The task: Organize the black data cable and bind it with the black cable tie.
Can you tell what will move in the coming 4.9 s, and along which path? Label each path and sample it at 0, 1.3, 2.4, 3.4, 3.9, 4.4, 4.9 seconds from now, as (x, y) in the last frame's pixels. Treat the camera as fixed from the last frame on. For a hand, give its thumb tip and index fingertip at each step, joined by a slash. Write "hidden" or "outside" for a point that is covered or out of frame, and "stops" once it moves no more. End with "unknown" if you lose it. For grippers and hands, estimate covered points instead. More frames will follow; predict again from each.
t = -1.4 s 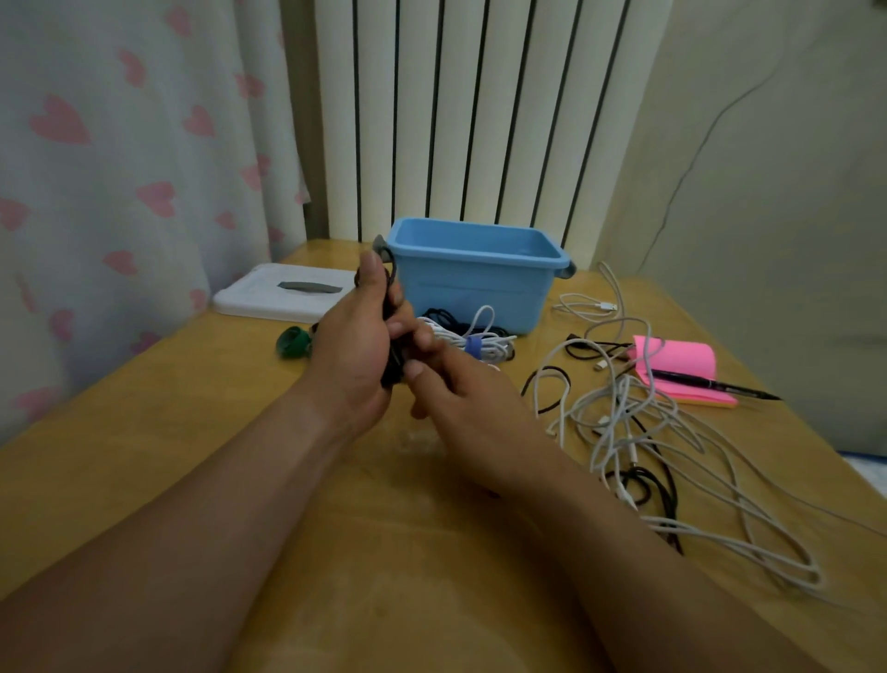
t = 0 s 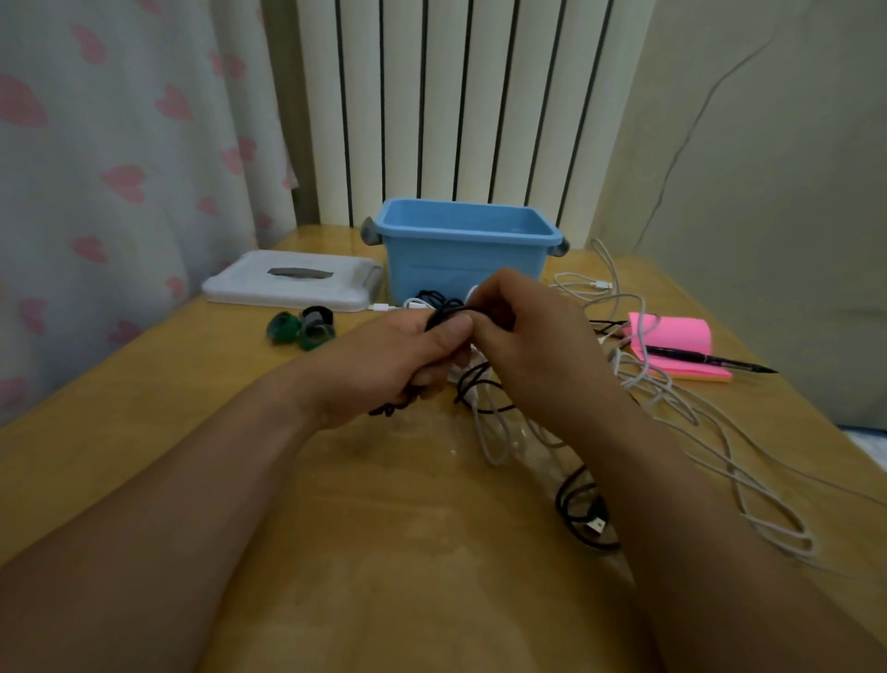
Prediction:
black data cable: (435, 347) (392, 297) (382, 254) (323, 99) (384, 263) (496, 300) (446, 293)
left hand: (470, 315)/(454, 365) (384, 236)/(416, 273) (380, 172)/(398, 206) outside (428, 177)/(410, 222) (537, 271)/(533, 305) (474, 271)/(471, 343)
right hand: (465, 316)/(472, 313) (457, 325)/(459, 327) (516, 411)/(466, 332) (647, 227)/(638, 245) (618, 296)/(607, 311) (627, 135)/(585, 200) (565, 171)/(552, 210)

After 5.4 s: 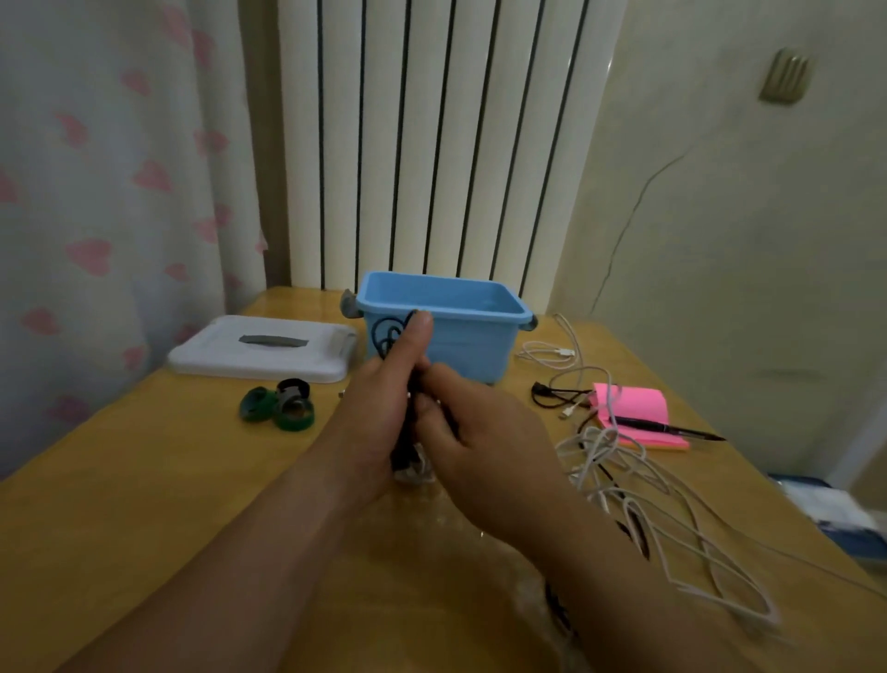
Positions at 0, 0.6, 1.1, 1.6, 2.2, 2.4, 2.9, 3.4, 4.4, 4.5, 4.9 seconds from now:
black data cable: (407, 395) (407, 382) (386, 388) (451, 403) (439, 436) (457, 426) (470, 408) (257, 330) (300, 350) (329, 361) (400, 357)
black cable tie: (292, 389) (292, 389) (292, 389) (292, 389) (292, 389) (292, 389) (292, 389) (292, 389) (354, 331) (383, 350) (452, 381)
left hand: (428, 321)/(453, 336) (416, 336)/(441, 343) (408, 340)/(417, 377) (498, 415)/(488, 432) (477, 457)/(483, 361) (490, 461)/(479, 354) (489, 431)/(484, 407) (273, 324)/(289, 354) (337, 346)/(332, 367) (363, 359)/(360, 373) (428, 359)/(425, 381)
right hand: (415, 401)/(395, 388) (433, 415)/(431, 430) (480, 372)/(479, 380) (491, 355)/(488, 359) (433, 385)/(431, 404) (458, 371)/(457, 404) (462, 369)/(481, 397) (364, 314)/(370, 335) (353, 335)/(335, 344) (379, 354)/(358, 364) (452, 353)/(441, 367)

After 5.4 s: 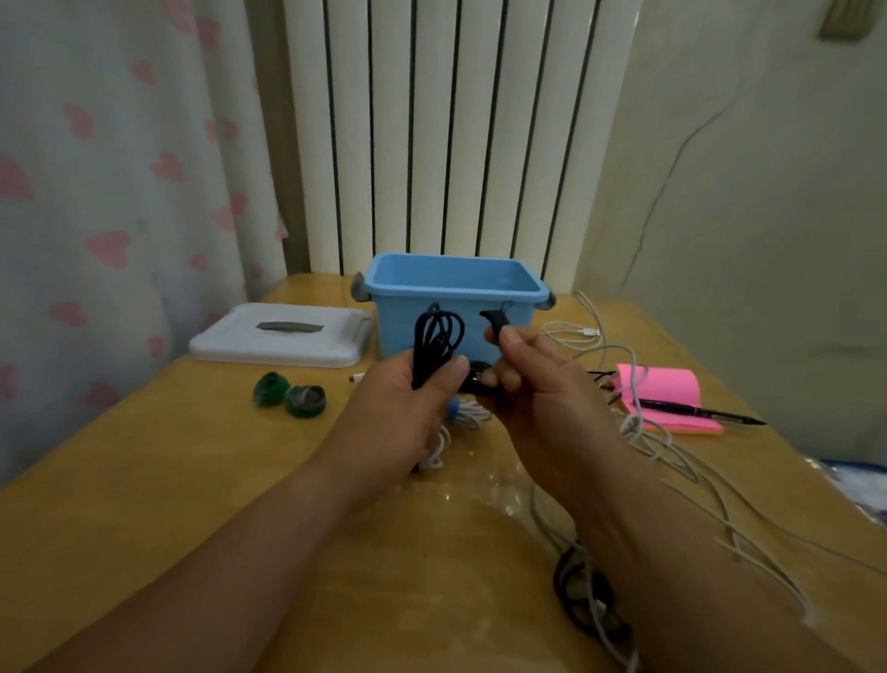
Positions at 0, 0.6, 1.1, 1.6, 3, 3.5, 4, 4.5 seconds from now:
black data cable: (434, 354) (440, 363) (435, 353) (436, 355) (448, 350) (444, 348) (450, 362) (454, 341)
black cable tie: (489, 347) (429, 376) (434, 360) (430, 362) (445, 355) (442, 355) (446, 361) (452, 341)
left hand: (458, 356)/(463, 379) (452, 406)/(459, 419) (425, 339)/(439, 382) (410, 336)/(447, 329) (442, 356)/(450, 368) (425, 337)/(448, 369) (434, 339)/(455, 395) (441, 349)/(456, 369)
right hand: (504, 337)/(488, 340) (442, 378)/(452, 408) (445, 365)/(442, 380) (441, 372)/(432, 362) (470, 359)/(452, 378) (464, 362)/(459, 372) (458, 368)/(446, 367) (473, 354)/(459, 355)

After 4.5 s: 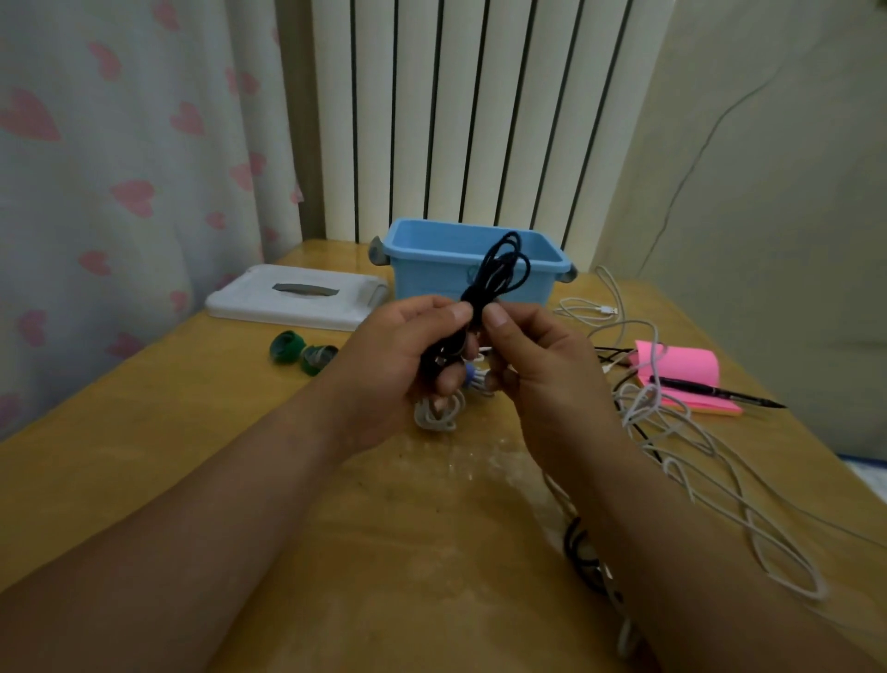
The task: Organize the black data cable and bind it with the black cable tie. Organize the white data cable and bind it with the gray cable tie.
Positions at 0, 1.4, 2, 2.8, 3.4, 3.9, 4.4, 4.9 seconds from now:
black data cable: (477, 300) (464, 271) (445, 327) stops
black cable tie: (475, 300) (494, 276) hidden hidden hidden hidden hidden hidden
white data cable: (693, 465) (693, 465) (693, 465) (622, 478) (710, 476) (485, 330) (460, 293) (515, 290)
left hand: (463, 308)/(477, 330) (430, 350)/(448, 348) (446, 350)/(439, 384) (522, 397)/(534, 421) (672, 277)/(672, 173) (483, 227)/(503, 241) (420, 140)/(428, 156) (510, 301)/(505, 323)
right hand: (495, 315)/(480, 317) (481, 280)/(475, 265) (550, 320)/(536, 320) (675, 527)/(656, 515) (687, 271)/(680, 276) (480, 324)/(469, 356) (565, 343)/(577, 367) (530, 253)/(552, 259)

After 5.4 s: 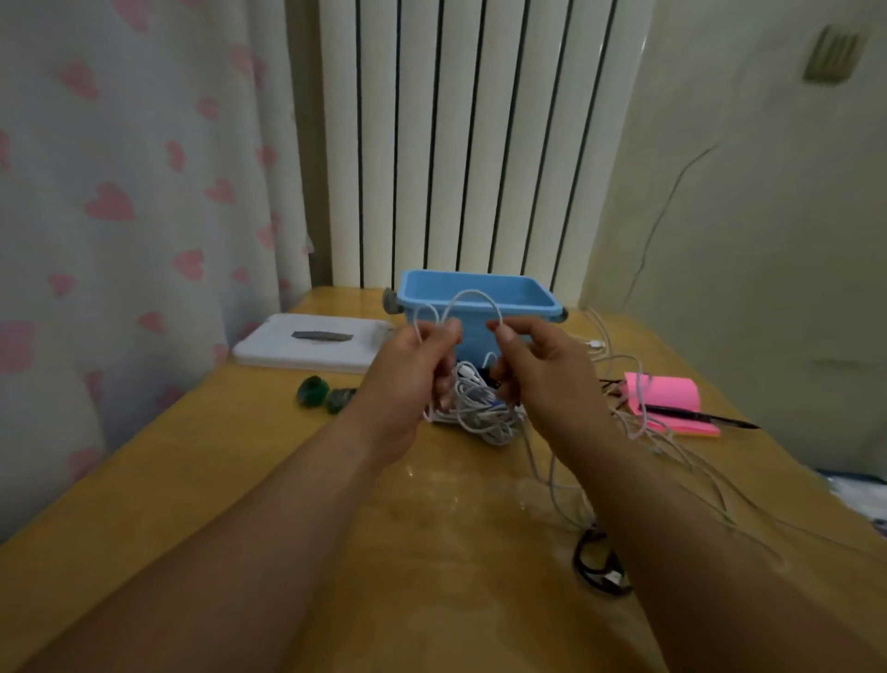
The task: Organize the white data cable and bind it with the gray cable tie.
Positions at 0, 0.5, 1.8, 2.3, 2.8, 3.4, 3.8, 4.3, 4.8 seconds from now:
white data cable: (443, 333) (408, 356) (444, 388) (438, 397) (379, 349) (434, 373) (355, 346) (468, 393) (428, 380)
left hand: (452, 324)/(456, 342) (396, 305)/(428, 326) (465, 358)/(472, 405) (479, 401)/(483, 417) (412, 318)/(420, 359) (460, 350)/(474, 369) (369, 305)/(382, 324) (513, 399)/(504, 408) (457, 351)/(466, 386)
right hand: (504, 329)/(493, 332) (448, 409)/(458, 413) (481, 385)/(471, 383) (471, 383)/(494, 387) (501, 366)/(500, 385) (453, 409)/(444, 389) (461, 410)/(496, 432) (500, 387)/(500, 403) (501, 375)/(482, 386)

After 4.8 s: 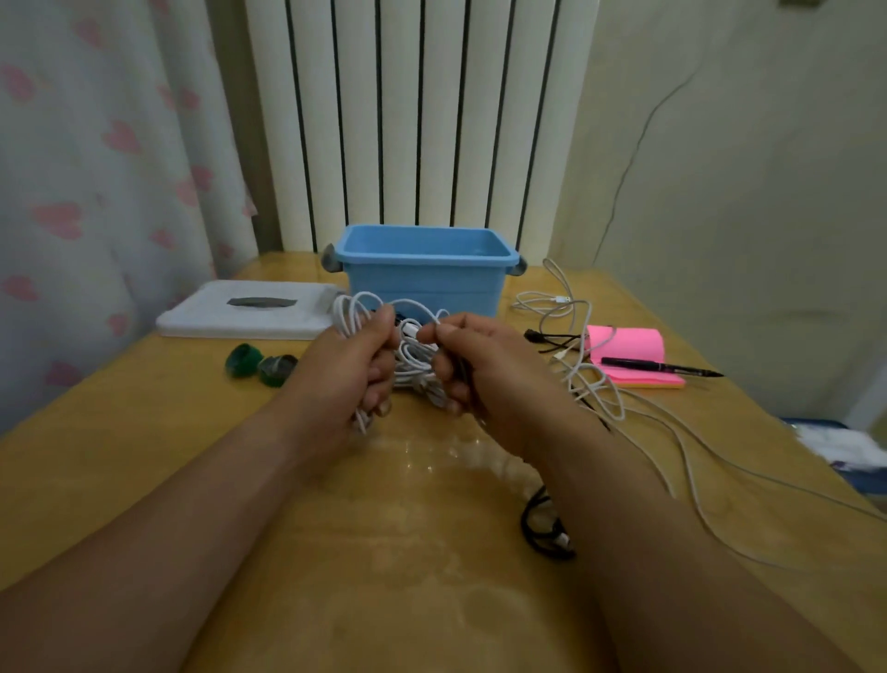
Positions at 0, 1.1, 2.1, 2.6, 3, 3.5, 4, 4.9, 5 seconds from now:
white data cable: (363, 340) (288, 313) (343, 318) (371, 341) (283, 313) (379, 338) (407, 366) (396, 353) (395, 359)
left hand: (390, 304)/(402, 343) (283, 264)/(300, 285) (384, 300)/(376, 344) (413, 313)/(424, 330) (288, 265)/(306, 285) (403, 315)/(412, 355) (444, 369)/(445, 391) (442, 311)/(461, 343) (437, 312)/(454, 327)
right hand: (442, 330)/(422, 343) (387, 369)/(430, 399) (449, 352)/(443, 371) (396, 363)/(397, 376) (400, 396)/(424, 407) (437, 358)/(457, 361) (429, 375)/(432, 365) (426, 325)/(422, 348) (412, 348)/(408, 345)

